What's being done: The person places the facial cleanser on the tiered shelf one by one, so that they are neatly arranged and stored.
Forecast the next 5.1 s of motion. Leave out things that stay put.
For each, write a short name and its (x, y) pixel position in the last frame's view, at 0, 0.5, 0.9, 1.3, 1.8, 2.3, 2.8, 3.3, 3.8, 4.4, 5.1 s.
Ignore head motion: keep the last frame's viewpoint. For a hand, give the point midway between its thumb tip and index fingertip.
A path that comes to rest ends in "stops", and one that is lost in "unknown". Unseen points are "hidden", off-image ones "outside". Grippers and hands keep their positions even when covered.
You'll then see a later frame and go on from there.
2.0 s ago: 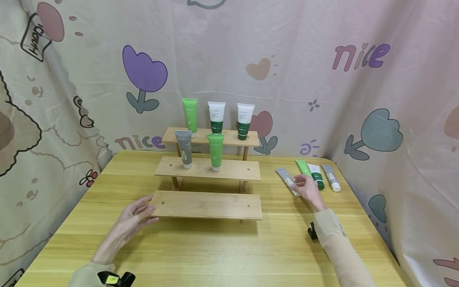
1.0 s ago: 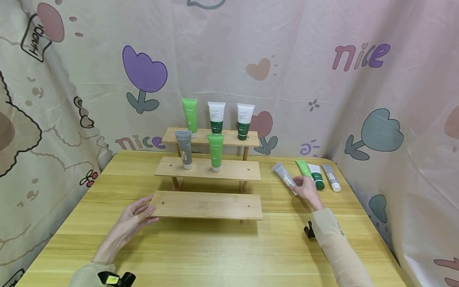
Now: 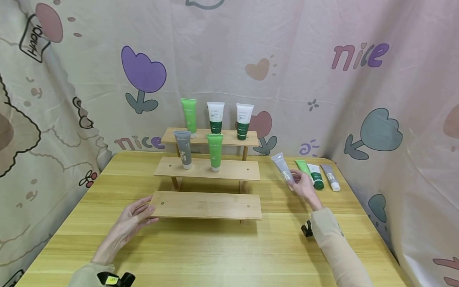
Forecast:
gray cleanser tube: (283, 169) (282, 165) (279, 161) (276, 158) (270, 154) (261, 152) (253, 151) (247, 152) stops
right hand: (286, 178) (281, 174) (277, 171) (273, 169) (265, 163) (255, 160) (247, 160) (240, 160) (238, 161) (237, 160) (257, 158)

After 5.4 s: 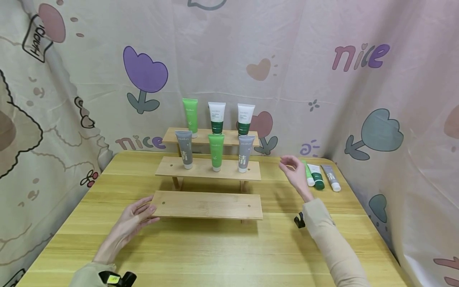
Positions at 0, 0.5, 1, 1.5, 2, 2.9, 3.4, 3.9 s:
light green cleanser tube: (308, 173) (308, 173) (308, 173) (305, 170) (305, 171) (304, 174) (301, 179) (300, 182)
right hand: (277, 162) (295, 173) (298, 176) (299, 178) (301, 180) (302, 183) (300, 186) (301, 188)

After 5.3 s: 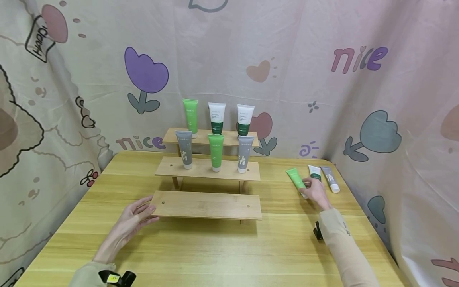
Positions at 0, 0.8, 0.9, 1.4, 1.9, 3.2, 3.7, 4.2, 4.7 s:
light green cleanser tube: (298, 181) (295, 180) (295, 180) (294, 177) (292, 172) (276, 169) (260, 172) (241, 174) (218, 178)
right hand: (299, 187) (298, 187) (298, 187) (297, 184) (292, 181) (271, 177) (253, 181) (232, 186) (210, 189)

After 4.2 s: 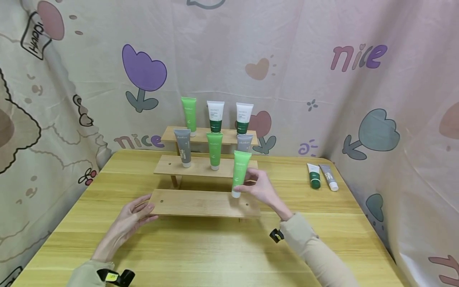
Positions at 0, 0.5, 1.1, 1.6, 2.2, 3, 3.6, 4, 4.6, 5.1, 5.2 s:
light green cleanser tube: (240, 172) (217, 177) (198, 180) (185, 182) (178, 186) stops
right hand: (231, 185) (209, 187) (189, 188) (176, 190) (170, 193) (169, 193) (194, 187) (228, 179) (272, 169) (294, 171) (296, 172)

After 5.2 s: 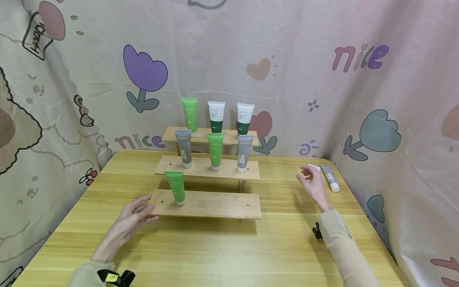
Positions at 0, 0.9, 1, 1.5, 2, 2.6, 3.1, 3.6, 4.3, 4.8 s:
white and dark green cleanser tube: (317, 168) (317, 168) (317, 168) (315, 176) (313, 178) (310, 182) (307, 185) stops
right hand: (297, 172) (306, 180) (306, 181) (308, 184) (309, 184) (308, 185) (308, 184) (308, 186) stops

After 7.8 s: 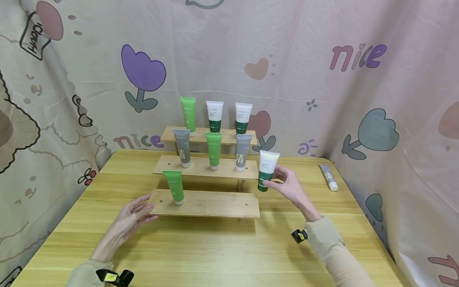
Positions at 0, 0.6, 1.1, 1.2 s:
white and dark green cleanser tube: (266, 171) (244, 178) (225, 182) (222, 184)
right hand: (261, 178) (238, 185) (219, 188) (215, 189)

